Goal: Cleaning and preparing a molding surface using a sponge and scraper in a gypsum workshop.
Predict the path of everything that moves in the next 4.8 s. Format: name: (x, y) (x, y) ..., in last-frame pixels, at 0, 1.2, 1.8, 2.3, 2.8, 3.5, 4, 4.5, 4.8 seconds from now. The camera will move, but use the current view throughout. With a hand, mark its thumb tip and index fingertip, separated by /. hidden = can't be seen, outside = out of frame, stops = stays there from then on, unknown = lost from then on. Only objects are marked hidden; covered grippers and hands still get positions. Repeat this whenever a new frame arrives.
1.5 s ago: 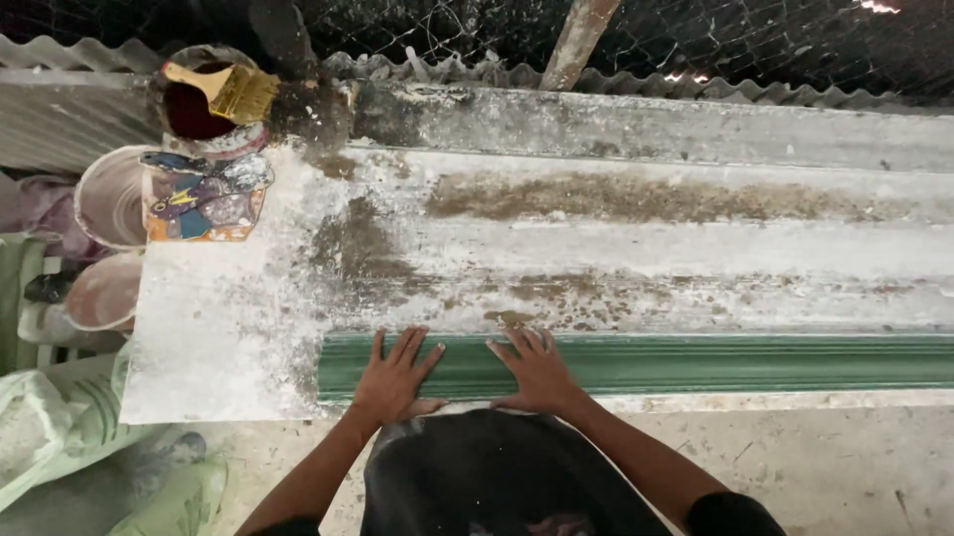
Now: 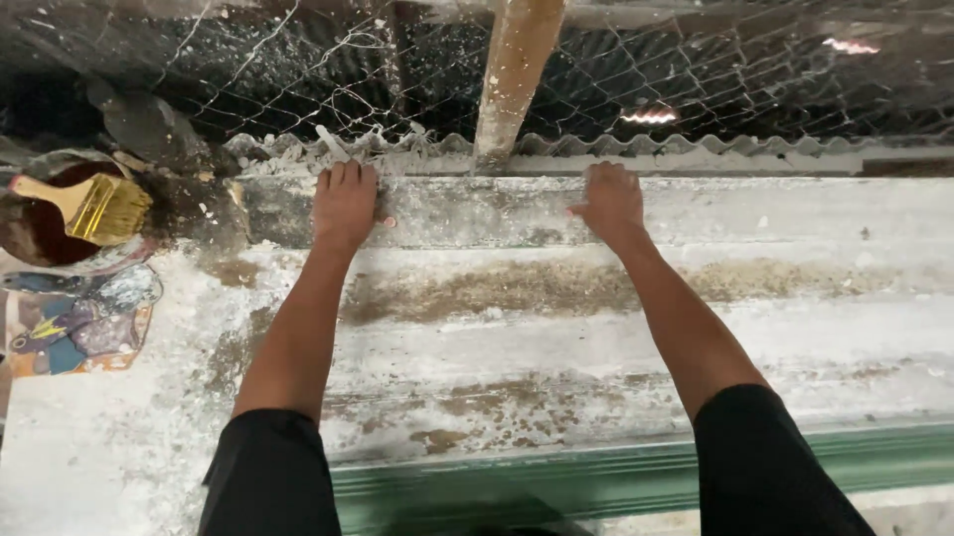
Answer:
long olive-green cornice mold: (596, 213) (670, 364) (635, 372) (621, 368) (652, 370) (595, 368) (599, 358) stops
left hand: (387, 223)/(367, 176) (385, 407)/(434, 395) (334, 423)/(353, 399) (349, 434)/(355, 391) (379, 430)/(383, 389) (389, 432)/(394, 387) (377, 402)/(370, 365) (266, 337)/(240, 327) (256, 324)/(238, 315)
right hand: (569, 211)/(590, 177) (659, 371)/(710, 353) (669, 382)/(660, 373) (664, 377)/(651, 370) (687, 366)/(669, 371) (709, 372)/(687, 387) (691, 368)/(715, 376) (645, 392)/(711, 384) (656, 390)/(725, 380)

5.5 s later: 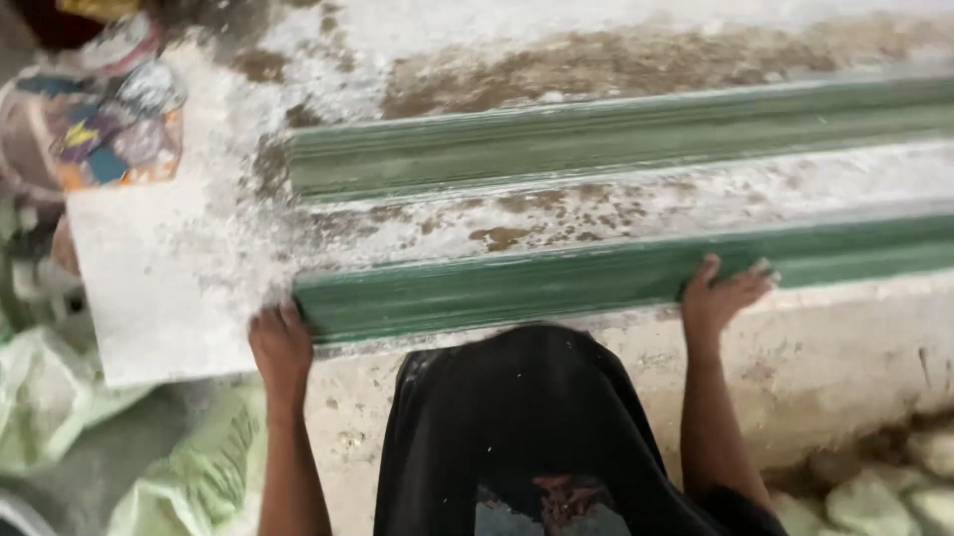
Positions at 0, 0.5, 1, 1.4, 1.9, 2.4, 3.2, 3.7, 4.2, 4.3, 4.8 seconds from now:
long dark green cornice mold: (626, 278) (648, 282) (609, 280) (595, 298) (540, 293) stops
wide scraper with yellow-black handle: (113, 112) (113, 112) (113, 112) (113, 112) (113, 112) (113, 112) (169, 156) (193, 247) (162, 282) (166, 286) (167, 275)
narrow scraper with blue-black handle: (60, 85) (60, 85) (60, 85) (60, 85) (60, 85) (60, 85) (60, 85) (81, 91) (43, 196) (73, 273) (143, 269)
left hand: (283, 302)/(279, 310) (307, 291)/(300, 304) (304, 304)/(308, 314) (290, 314)/(298, 318) (214, 336)/(190, 293) (42, 333)/(7, 281) (105, 221)/(92, 186) (45, 102)/outside (24, 255)/(3, 213) (56, 326)/(38, 283) (162, 316)/(131, 281)
right hand: (713, 253)/(772, 260) (687, 260)/(742, 277) (565, 253)/(603, 228) (398, 294)/(400, 263) (244, 286)/(235, 273) (77, 267)/(74, 267) (193, 233)/(198, 229) (205, 266)/(217, 276) (169, 301)/(189, 302) (162, 301)/(181, 305) (188, 302)/(191, 278)

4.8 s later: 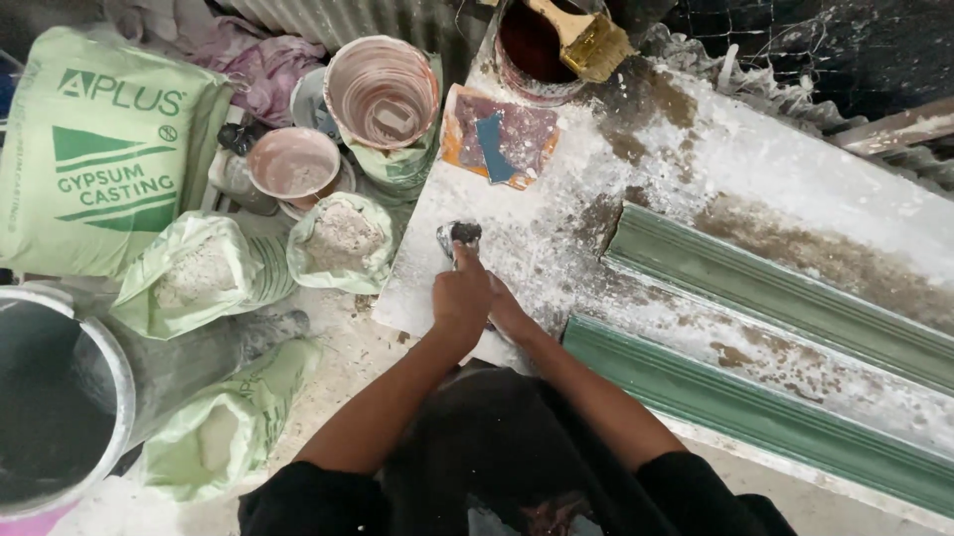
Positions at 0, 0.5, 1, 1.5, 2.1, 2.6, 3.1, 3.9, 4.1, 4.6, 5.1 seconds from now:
wide scraper with yellow-black handle: (452, 250) (463, 252) (463, 247) (465, 243) (470, 245) (466, 247) (465, 249) (466, 252) (477, 265) (484, 261) (483, 251)
narrow scraper with blue-black handle: (465, 243) (478, 273) (466, 257) (463, 254) (450, 251) (455, 263) (458, 278) (466, 279) (449, 242) (479, 282) (457, 259)
left hand: (466, 288)/(464, 251) (494, 306)/(480, 273) (501, 305)/(485, 292) (504, 286)/(468, 263) (503, 322)/(484, 295) (491, 313)/(475, 286) (495, 310)/(463, 279) (494, 300)/(460, 278) (462, 272)/(444, 243) (486, 321)/(478, 287) (497, 291)/(469, 272)
right hand: (470, 283)/(466, 261) (469, 284)/(465, 258) (472, 285)/(461, 262) (471, 291)/(461, 271) (477, 282)/(466, 268) (484, 273)/(464, 264) (483, 282)/(467, 274) (483, 285)/(471, 274) (486, 284)/(481, 287) (488, 297)/(504, 267) (484, 297)/(496, 270)

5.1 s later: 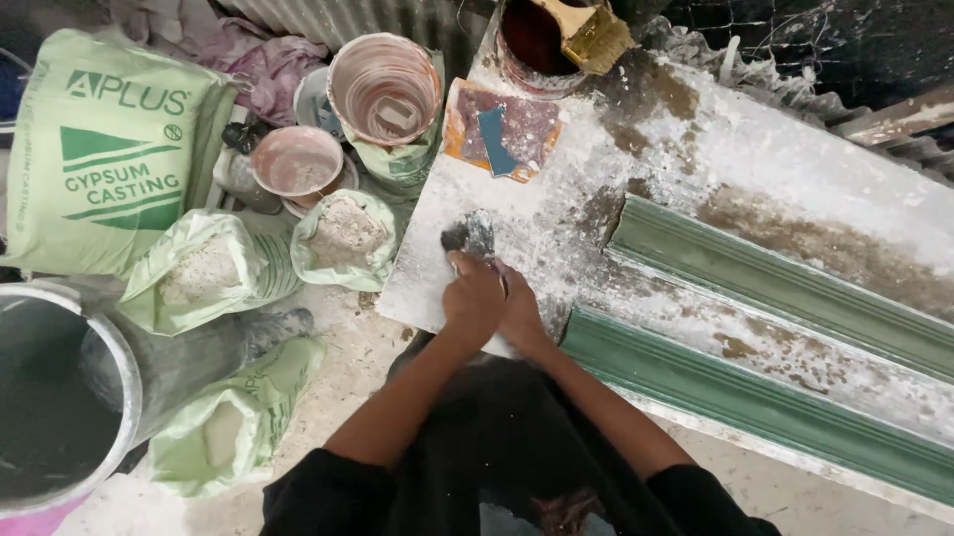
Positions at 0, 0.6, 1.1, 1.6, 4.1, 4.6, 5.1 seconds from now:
wide scraper with yellow-black handle: (481, 243) (477, 237) (475, 235) (474, 234) (538, 154) stops
narrow scraper with blue-black handle: (455, 250) (464, 243) (469, 230) (489, 251) (511, 109) stops
left hand: (495, 282)/(466, 263) (499, 278)/(479, 252) (498, 277)/(476, 247) (505, 273)/(483, 238) (374, 386)/(386, 320) outside outside
right hand: (482, 289)/(494, 261) (484, 291)/(492, 265) (476, 283)/(475, 251) (479, 281)/(483, 245) unknown

